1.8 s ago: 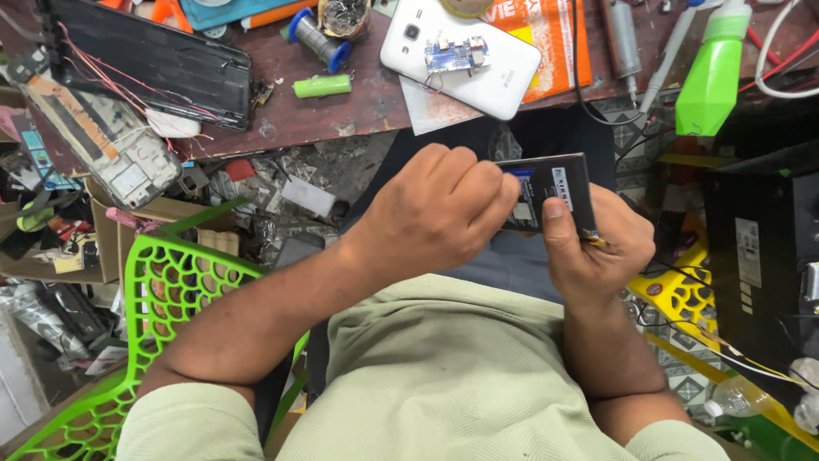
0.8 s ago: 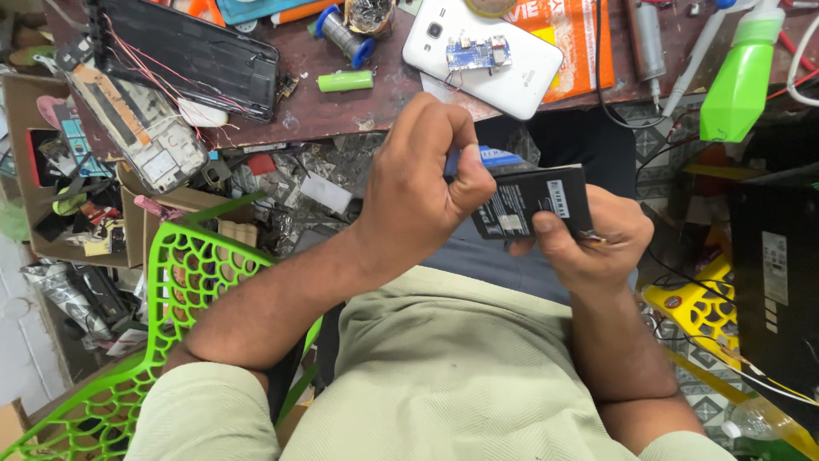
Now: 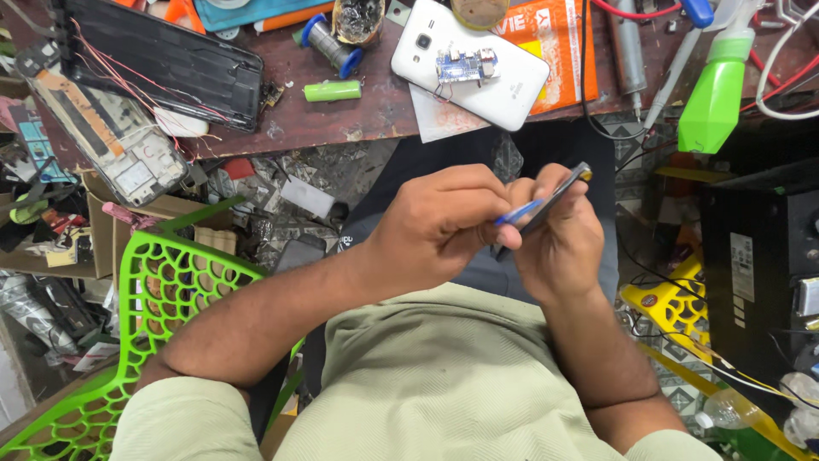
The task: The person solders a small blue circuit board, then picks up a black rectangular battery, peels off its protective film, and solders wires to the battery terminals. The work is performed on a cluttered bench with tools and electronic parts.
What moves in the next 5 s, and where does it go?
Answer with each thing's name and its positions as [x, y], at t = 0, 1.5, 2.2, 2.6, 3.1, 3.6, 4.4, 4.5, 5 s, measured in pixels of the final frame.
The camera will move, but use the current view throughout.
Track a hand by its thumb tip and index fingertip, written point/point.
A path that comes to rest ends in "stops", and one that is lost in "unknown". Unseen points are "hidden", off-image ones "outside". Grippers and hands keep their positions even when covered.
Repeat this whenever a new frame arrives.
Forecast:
black rectangular battery: [544, 209] [520, 218] [541, 190] [541, 210] [581, 201] [571, 185] [634, 177] [627, 177] [540, 190]
clear protective film: [525, 209] [515, 208] [547, 200] [526, 206] [564, 195] [554, 182] [627, 177] [623, 180] [534, 198]
left hand: [509, 235]/[511, 218] [488, 185]/[507, 180] [431, 201]/[465, 204] [439, 220]/[442, 227] [489, 199]/[470, 205] [505, 214]/[489, 205] [465, 198]/[518, 173] [480, 217]/[507, 171] [539, 247]/[536, 200]
right hand: [582, 188]/[540, 198] [514, 249]/[498, 179] [498, 219]/[548, 145] [477, 207]/[539, 156] [514, 177]/[587, 150] [505, 174]/[575, 138] [538, 185]/[618, 146] [539, 184]/[620, 146] [480, 225]/[528, 161]

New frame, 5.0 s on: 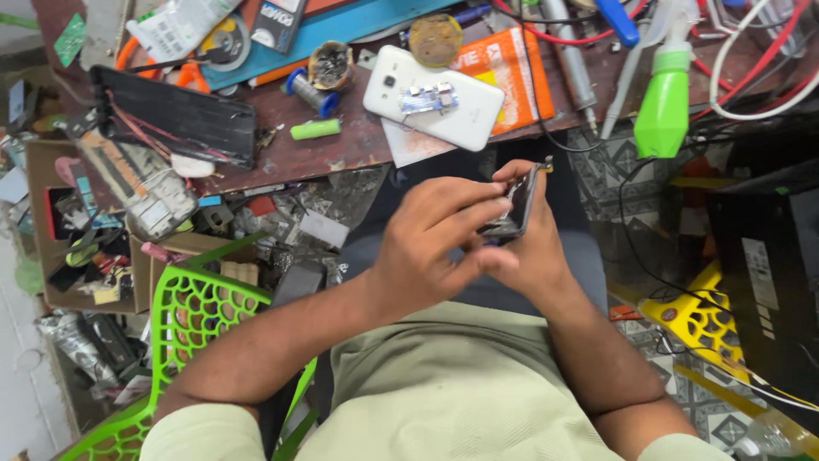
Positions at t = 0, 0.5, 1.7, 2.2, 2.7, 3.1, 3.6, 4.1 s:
black rectangular battery: [516, 205] [491, 217] [535, 197] [597, 184] [464, 238] [540, 254] [600, 200] [594, 186]
clear protective film: [504, 211] [480, 218] [471, 206] [522, 178] [418, 208] [436, 204] [458, 200] [479, 196]
small film scrap with blue tab: hidden hidden [431, 220] [448, 232] [412, 201] hidden hidden hidden
left hand: [506, 256]/[496, 211] [462, 218]/[471, 213] [416, 199]/[422, 206] [447, 226]/[430, 226] [372, 179]/[410, 207] [343, 107]/[376, 171] [423, 221]/[471, 195] [481, 209]/[456, 216]
right hand: [464, 241]/[501, 179] [453, 243]/[467, 196] [538, 202]/[544, 184] [590, 187]/[617, 172] [464, 246]/[471, 230] [568, 254]/[541, 235] [620, 218]/[610, 186] [601, 193]/[607, 166]

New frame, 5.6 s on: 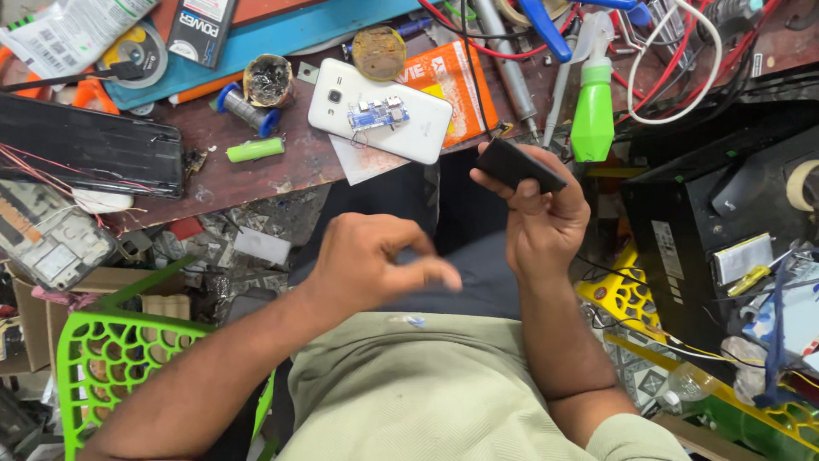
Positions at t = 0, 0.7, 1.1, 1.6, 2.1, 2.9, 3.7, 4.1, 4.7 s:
black rectangular battery: [520, 166] [516, 167] [515, 174] [492, 174] [456, 186] [477, 174] stops
clear protective film: hidden [454, 277] [424, 272] [436, 305] hidden hidden hidden hidden hidden
left hand: [435, 281]/[416, 257] [450, 277]/[404, 276] [435, 280]/[433, 270] [455, 276]/[459, 259] [430, 279]/[460, 250] [450, 342]/[440, 281] [399, 249]/[409, 230] [405, 338]/[418, 310] [337, 218]/[336, 215]
right hand: [528, 185]/[530, 150] [535, 181]/[533, 150] [517, 182]/[524, 148] [512, 181]/[505, 134] [455, 198]/[450, 163] [478, 181]/[477, 145] [480, 180]/[477, 145] [485, 176]/[482, 142] [487, 177]/[486, 144]

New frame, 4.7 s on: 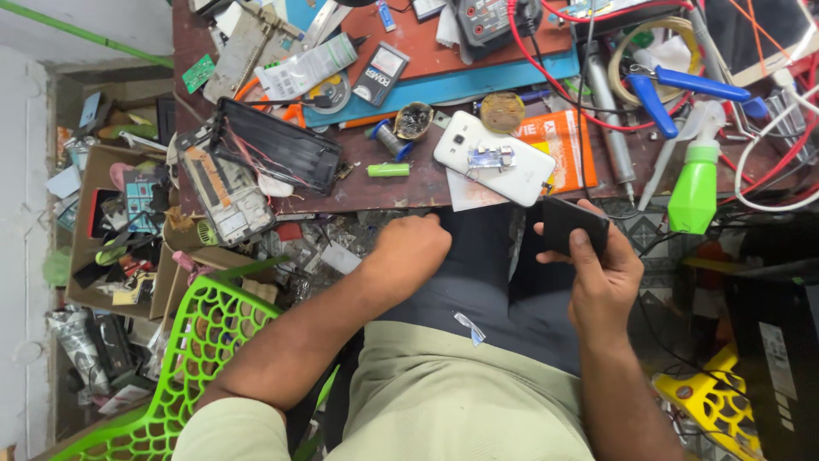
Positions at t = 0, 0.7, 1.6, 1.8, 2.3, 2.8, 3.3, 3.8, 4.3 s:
black rectangular battery: [573, 228] [532, 238] [492, 221] [501, 237] [501, 248] [487, 238] [498, 241] [495, 249] [516, 256]
left hand: [428, 245]/[427, 242] [515, 252]/[506, 236] [472, 222]/[479, 207] [476, 220]/[482, 211] [491, 224]/[495, 209] [474, 204]/[473, 200] [487, 210]/[486, 202] [481, 209]/[474, 203] [510, 245]/[497, 236]
right hand: [578, 232]/[581, 202] [538, 249]/[541, 214] [500, 236]/[503, 205] [501, 240]/[503, 213] [494, 247]/[495, 230] [487, 244]/[486, 218] [499, 251]/[491, 224] [500, 256]/[490, 232] [516, 261]/[506, 242]

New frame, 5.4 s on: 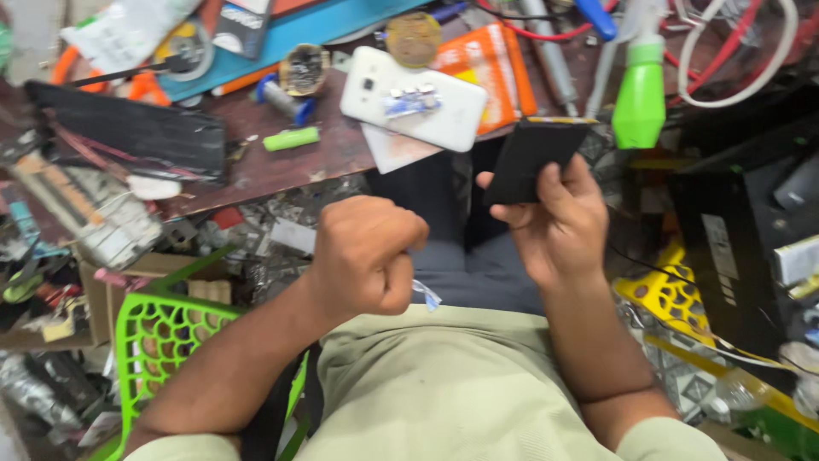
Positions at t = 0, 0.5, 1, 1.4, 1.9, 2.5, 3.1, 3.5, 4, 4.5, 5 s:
black rectangular battery: [535, 160] [533, 176] [523, 200] [523, 200] [523, 196] [487, 225] [482, 240] [493, 243] [543, 218] [510, 206] [498, 205]
yellow tape strip: [555, 120] [546, 154] [499, 209] [481, 212] [483, 206] [440, 246] [436, 266] [449, 268] [497, 234] [454, 214] [443, 194]
left hand: [395, 250]/[412, 239] [448, 216]/[421, 226] [468, 242]/[428, 225] [450, 216]/[443, 205] [466, 255]/[435, 236] [402, 171]/[390, 177] [418, 232]/[403, 232] [426, 220]/[423, 228] [447, 246]/[441, 234] [454, 238]/[445, 231] [435, 200]/[435, 204]
right hand: [550, 168]/[532, 144] [545, 187]/[534, 169] [536, 213]/[522, 188] [520, 209]/[506, 202] [513, 202]/[507, 198] [481, 223]/[459, 240] [475, 242]/[456, 259] [495, 230]/[469, 256] [518, 236]/[521, 231] [505, 217]/[522, 184] [485, 220]/[501, 191]

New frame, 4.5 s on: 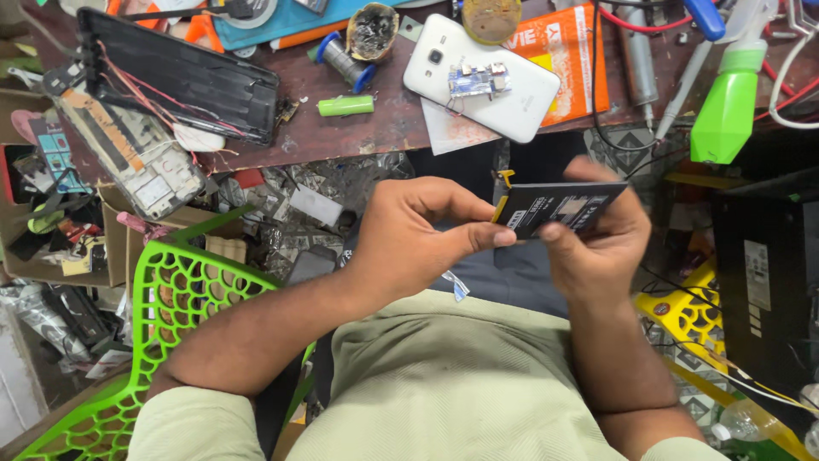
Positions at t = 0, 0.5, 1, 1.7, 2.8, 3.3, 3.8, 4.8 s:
black rectangular battery: [559, 209] [548, 205] [529, 201] [536, 201] [520, 217] [545, 204] [542, 218] [527, 238]
yellow tape strip: [500, 209] [492, 187] [485, 197] [492, 189] [513, 208] [361, 127] hidden hidden
left hand: [501, 235]/[490, 226] [484, 192]/[482, 196] [470, 176]/[470, 188] [482, 186]/[474, 182] [504, 217]/[496, 204] [335, 129]/[332, 129] [451, 231]/[470, 224] [485, 211]/[478, 209]
right hand: [553, 219]/[576, 186] [532, 219]/[553, 191] [531, 218]/[544, 185] [530, 217]/[549, 191] [510, 210]/[513, 194] [581, 192]/[566, 204] [582, 197]/[571, 186] [544, 210]/[543, 198]

